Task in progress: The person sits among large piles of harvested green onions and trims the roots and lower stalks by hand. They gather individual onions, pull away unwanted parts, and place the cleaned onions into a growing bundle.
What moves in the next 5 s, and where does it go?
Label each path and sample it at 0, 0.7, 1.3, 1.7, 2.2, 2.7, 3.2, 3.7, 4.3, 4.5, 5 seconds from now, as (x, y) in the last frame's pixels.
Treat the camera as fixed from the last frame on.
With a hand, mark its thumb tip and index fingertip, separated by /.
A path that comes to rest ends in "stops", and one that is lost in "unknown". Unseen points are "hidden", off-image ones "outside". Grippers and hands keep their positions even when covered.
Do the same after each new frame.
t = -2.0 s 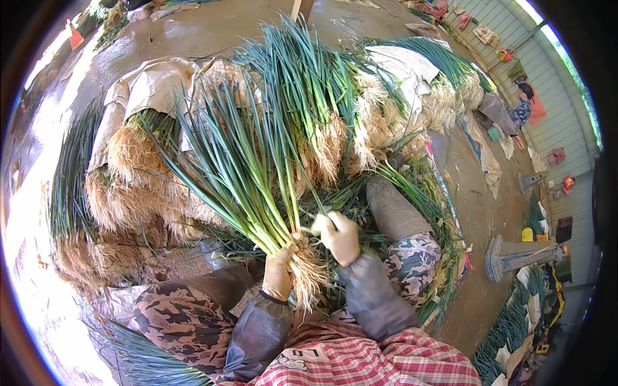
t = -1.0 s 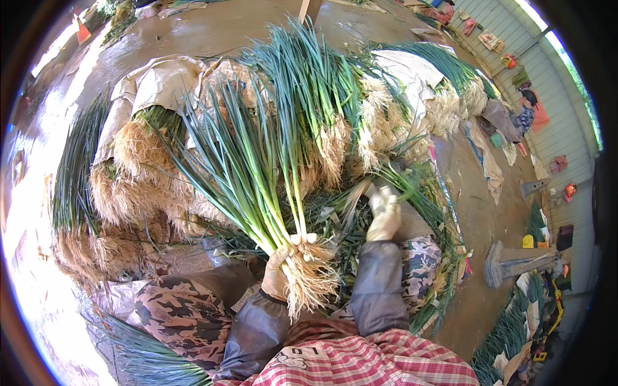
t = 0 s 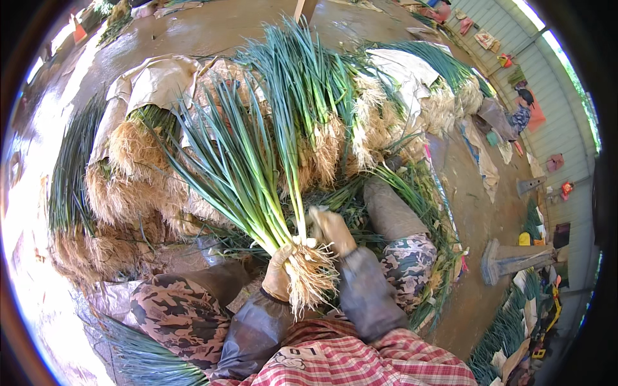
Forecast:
large bunch of green onions: (249, 196) (245, 196) (240, 192) (243, 193) (242, 194) (245, 200) (247, 194) (247, 197) (251, 195) (248, 196) (266, 217)
left hand: (289, 246)/(305, 239) (254, 267)/(282, 244) (294, 245)/(298, 229) (300, 252)/(313, 236) (296, 254)/(309, 236) (258, 254)/(281, 233) (295, 249)/(295, 236) (299, 249)/(300, 236) (287, 252)/(304, 235) (287, 254)/(302, 233) (274, 306)/(294, 288)
right hand: (314, 211)/(303, 220) (332, 224)/(336, 232) (311, 225)/(308, 227) (306, 184)/(292, 197) (332, 210)/(334, 215) (387, 203)/(375, 200) (298, 196)/(295, 203) (318, 241)/(322, 244) (316, 211)/(303, 222) (350, 195)/(335, 201) (359, 117)/(353, 117)

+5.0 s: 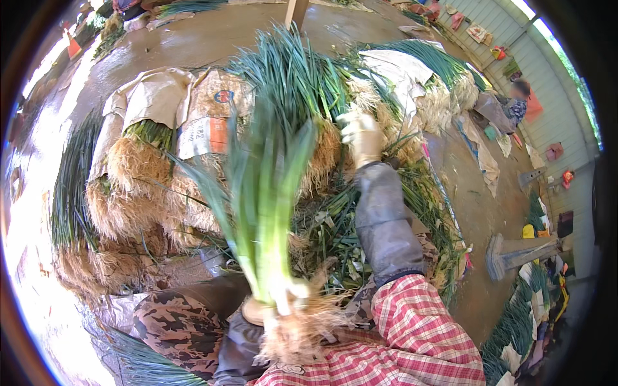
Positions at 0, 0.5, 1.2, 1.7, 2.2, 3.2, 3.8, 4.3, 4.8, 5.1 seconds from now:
large bunch of green onions: (266, 227) (233, 207) (230, 209) (239, 208) (249, 208) (250, 208) (232, 211) (238, 208) stops
left hand: (275, 314)/(295, 297) (274, 256)/(279, 240) (272, 258)/(289, 237) (293, 258)/(301, 244) (303, 259)/(307, 254) (291, 260)/(303, 244) (264, 258)/(278, 233) (271, 252)/(288, 233) (266, 250)/(285, 233) (271, 253)/(291, 235)
right hand: (357, 121)/(351, 121) (283, 210)/(294, 210) (343, 206)/(332, 211) (309, 197)/(305, 195) (288, 207)/(295, 214) (360, 220)/(362, 220) (300, 191)/(308, 180) (318, 190)/(316, 190) (362, 187)/(353, 186) (297, 213)/(307, 213)

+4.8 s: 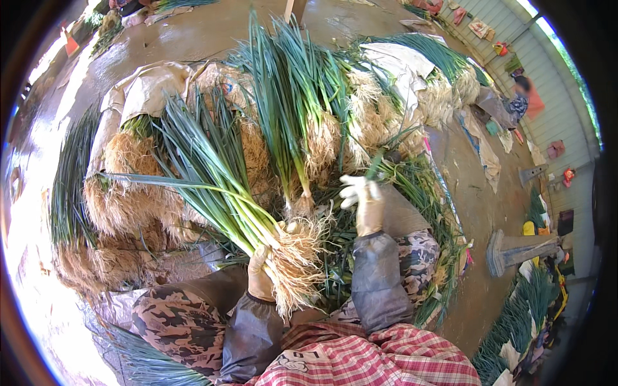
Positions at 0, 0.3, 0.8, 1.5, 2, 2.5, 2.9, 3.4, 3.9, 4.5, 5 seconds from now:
large bunch of green onions: (232, 205) (234, 207) (240, 207) (232, 213) (240, 213) (231, 207) (246, 204) (244, 205) (249, 204) stops
left hand: (262, 247)/(281, 228) (266, 250)/(287, 231) (277, 250)/(285, 240) (252, 264)/(283, 227) (267, 264)/(281, 235) (276, 253)/(285, 236) (286, 253)/(292, 238) (291, 253)/(293, 240) (304, 255)/(302, 244) (307, 255)/(306, 247) (295, 253)/(295, 237)
right hand: (359, 181)/(350, 180) (294, 207)/(303, 208) (278, 207)/(285, 213) (383, 181)/(366, 176) (314, 234)/(314, 228) (292, 195)/(293, 196) (299, 192)/(288, 196) (312, 189)/(318, 194) (305, 189)/(312, 195) (314, 222)/(318, 227) (357, 219)/(354, 221)

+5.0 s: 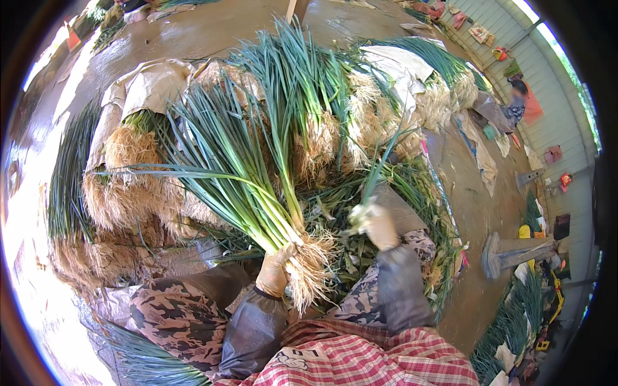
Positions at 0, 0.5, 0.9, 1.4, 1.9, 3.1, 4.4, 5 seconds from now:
large bunch of green onions: (251, 198) (250, 198) (252, 201) (254, 201) (254, 200) (255, 195) (267, 212) (53, 331)
left hand: (292, 249)/(292, 233) (305, 251)/(303, 249) (304, 251)/(303, 244) (303, 251)/(303, 247) (307, 254)/(306, 250) (286, 259)/(307, 241) (270, 233)/(296, 219) unknown
right hand: (352, 217)/(349, 219) (291, 188)/(291, 188) (310, 183)/(311, 194) (296, 187)/(303, 195) (286, 188)/(296, 194) (313, 224)/(319, 195) (314, 318)/(334, 263) (385, 242)/(368, 259)

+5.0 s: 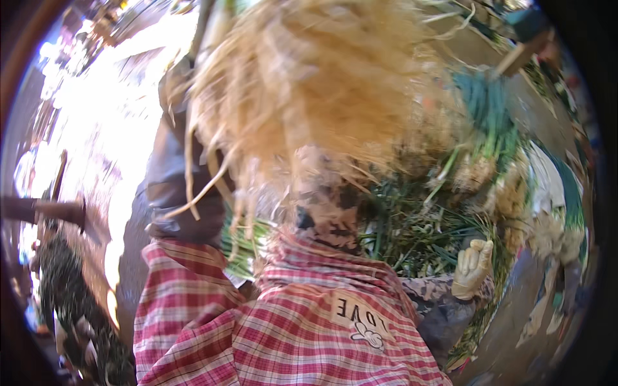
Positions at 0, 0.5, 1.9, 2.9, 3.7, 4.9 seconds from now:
large bunch of green onions: (261, 48) (203, 233) (304, 149) stops
small bunch of green onions: hidden hidden (436, 167) (439, 163) (431, 143) (444, 176)
left hand: outside (212, 247)/(220, 244) (425, 213)/(424, 215) (433, 201)/(433, 205) (437, 187)/(435, 190) (439, 205)/(439, 201)
right hand: (491, 245)/(475, 247) (431, 218)/(417, 224) (422, 187)/(419, 197) (477, 220)/(465, 221) (455, 181)/(448, 183) (481, 217)/(473, 221)

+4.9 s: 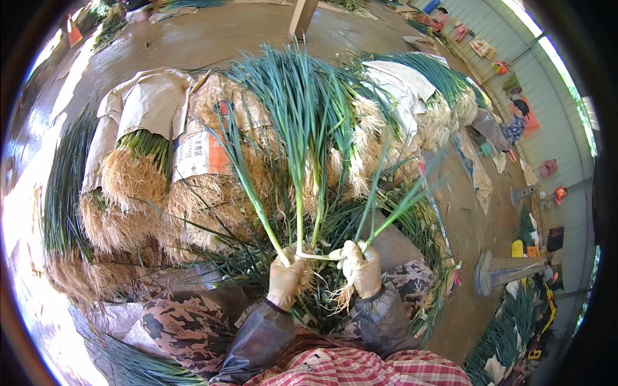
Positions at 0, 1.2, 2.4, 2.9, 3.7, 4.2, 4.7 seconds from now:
small bunch of green onions: (285, 217) (263, 216) (282, 208) (253, 211) (269, 216) (271, 217) (254, 215)
left hand: (301, 254)/(299, 246) (286, 252)/(290, 250) (306, 254)/(307, 251) (277, 263)/(288, 260) (301, 255)/(300, 256) (303, 258)/(300, 255) (277, 252)/(291, 241)
right hand: (354, 240)/(347, 251) (306, 224)/(305, 228) (354, 240)/(340, 245) (320, 271)/(323, 273) (308, 212)/(303, 218) (315, 225)/(313, 228) (298, 195)/(308, 192)

